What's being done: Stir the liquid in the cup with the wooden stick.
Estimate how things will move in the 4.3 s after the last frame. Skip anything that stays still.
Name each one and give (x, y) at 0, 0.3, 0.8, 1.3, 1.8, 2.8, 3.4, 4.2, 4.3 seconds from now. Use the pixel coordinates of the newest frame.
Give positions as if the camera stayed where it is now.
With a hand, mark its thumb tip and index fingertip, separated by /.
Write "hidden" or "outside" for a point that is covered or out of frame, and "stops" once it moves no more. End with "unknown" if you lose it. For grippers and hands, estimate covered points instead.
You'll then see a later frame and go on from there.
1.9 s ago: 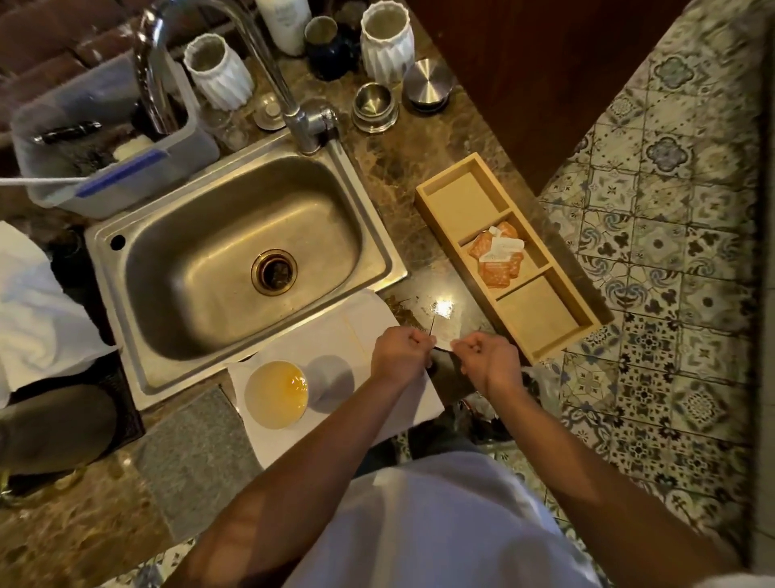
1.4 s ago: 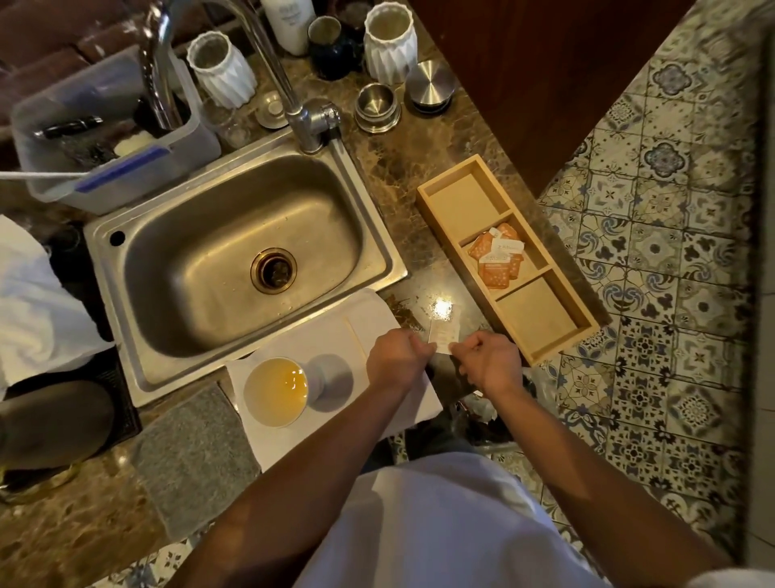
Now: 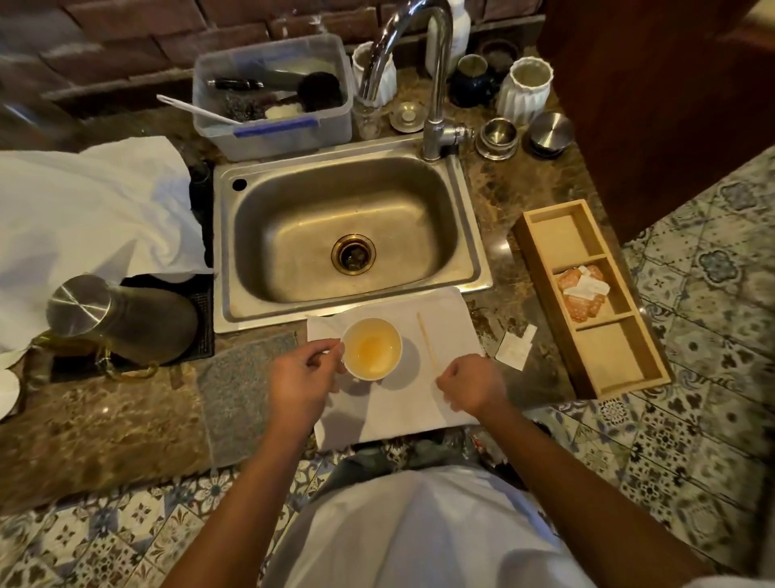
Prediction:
wooden stir stick: (427, 344) (432, 339) (403, 360) (420, 350) (411, 326) (381, 331) (386, 339) (370, 346) (374, 342)
right hand: (437, 379)/(445, 392) (441, 387)/(445, 392) (435, 391)/(429, 394) (440, 371)/(428, 389) (436, 333)/(440, 330) (399, 325)/(399, 319) (386, 338)/(391, 331) (364, 339)/(370, 332) (367, 333)/(372, 325)

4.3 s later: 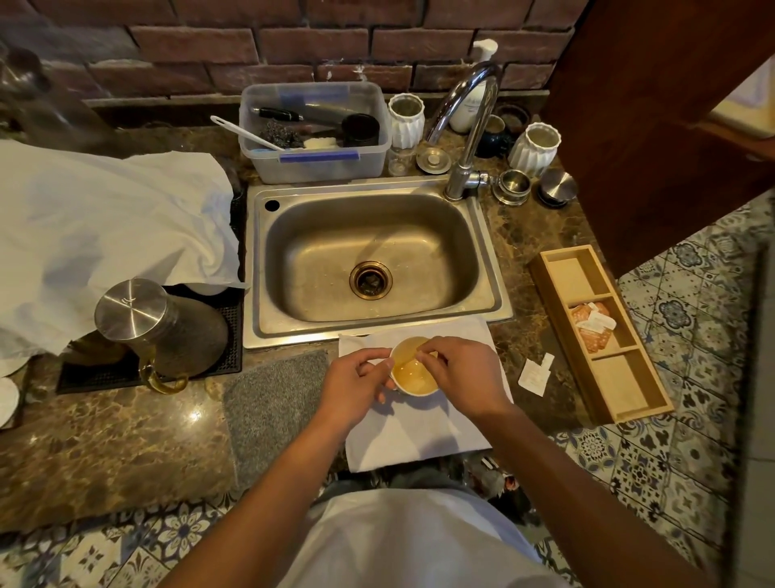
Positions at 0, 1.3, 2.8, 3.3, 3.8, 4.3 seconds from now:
wooden stir stick: (412, 363) (417, 381) (417, 381) (426, 381) (428, 371) (414, 368)
right hand: (418, 351)/(419, 344) (423, 377)/(426, 373) (425, 371)/(429, 370) (434, 367)/(438, 365) (438, 358)/(443, 360) (423, 365)/(428, 363)

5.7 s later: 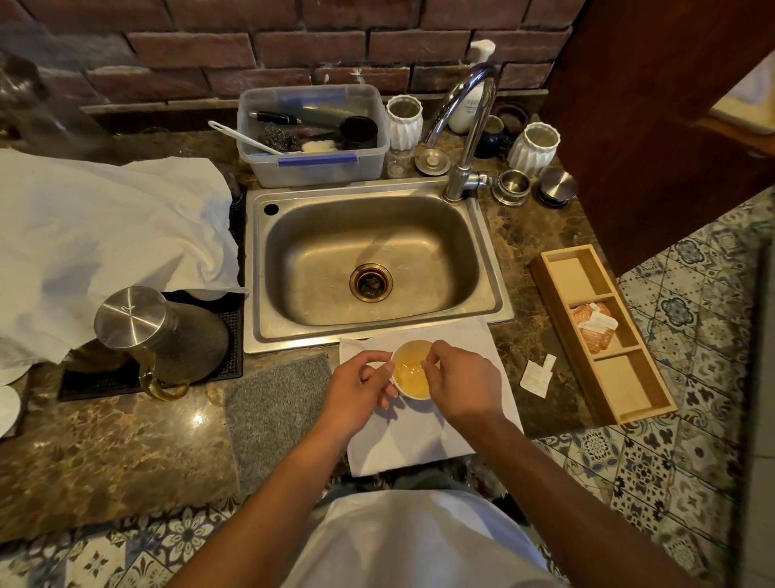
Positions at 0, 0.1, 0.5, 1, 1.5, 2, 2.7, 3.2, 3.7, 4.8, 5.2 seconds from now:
wooden stir stick: (417, 363) (411, 366) (427, 385) (414, 364) (429, 364) (423, 382) (432, 376) (425, 366) (418, 366) (498, 355) (470, 377)
right hand: (424, 355)/(429, 346) (419, 359)/(424, 352) (437, 368)/(441, 369) (424, 357)/(431, 353) (438, 352)/(443, 352) (427, 365)/(433, 354) (437, 358)/(442, 353) (434, 351)/(439, 349) (437, 352)/(443, 358) (527, 394)/(512, 402) (479, 419)/(484, 428)

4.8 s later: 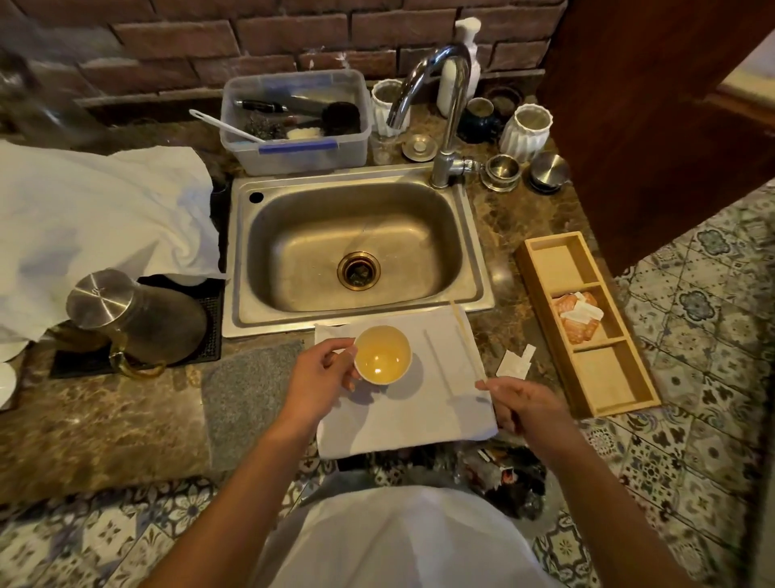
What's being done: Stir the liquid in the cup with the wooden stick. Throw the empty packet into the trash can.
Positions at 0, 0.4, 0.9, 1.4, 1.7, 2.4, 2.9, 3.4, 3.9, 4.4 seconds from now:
white paper packet: (512, 367) (512, 367) (512, 367) (512, 367) (512, 367) (513, 369) (520, 378) (525, 387) (523, 376) (536, 346)
small torn white paper strip: (528, 353) (528, 353) (528, 353) (528, 353) (528, 353) (526, 367) (529, 366) (532, 365) (535, 365) (546, 342)
wooden stir stick: (467, 343) (443, 366) stops
left hand: (350, 347)/(358, 344) (350, 348)/(358, 344) (350, 351)/(356, 346) (413, 329)/(416, 317) (501, 341)/(504, 336) (512, 364)/(503, 355) (508, 361)/(498, 353) (506, 375)/(506, 384) (505, 373)/(507, 378) (519, 340)/(524, 341)
right hand: (492, 383)/(477, 391) (447, 407)/(452, 416) (456, 410)/(460, 423) (514, 389)/(512, 395) (538, 375)/(548, 364) (546, 365)/(531, 346) (543, 368)/(539, 365) (542, 372)/(537, 375) (535, 360)/(536, 363) (547, 347)/(553, 347)

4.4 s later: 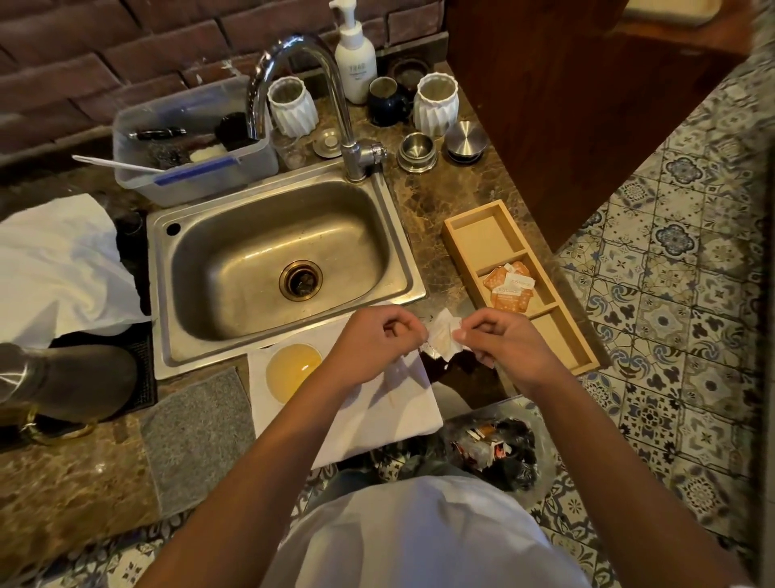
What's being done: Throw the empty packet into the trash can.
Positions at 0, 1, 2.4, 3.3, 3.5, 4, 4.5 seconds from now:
white paper packet: (440, 338) (450, 353) (493, 532) (522, 488) (506, 465) (495, 444) hidden
small torn white paper strip: (455, 330) (482, 361) (544, 567) (561, 535) (530, 499) (510, 466) hidden
left hand: (422, 335)/(426, 335) (431, 354)/(433, 367) (479, 511)/(467, 534) (509, 479)/(507, 494) (495, 459)/(491, 472) (488, 440)/(486, 449) (492, 439)/(489, 445)
right hand: (455, 336)/(459, 335) (484, 364)/(482, 367) (547, 575)/(532, 584) (566, 538)/(554, 543) (540, 504)/(532, 506) (509, 470)/(503, 473) (492, 467)/(496, 465)

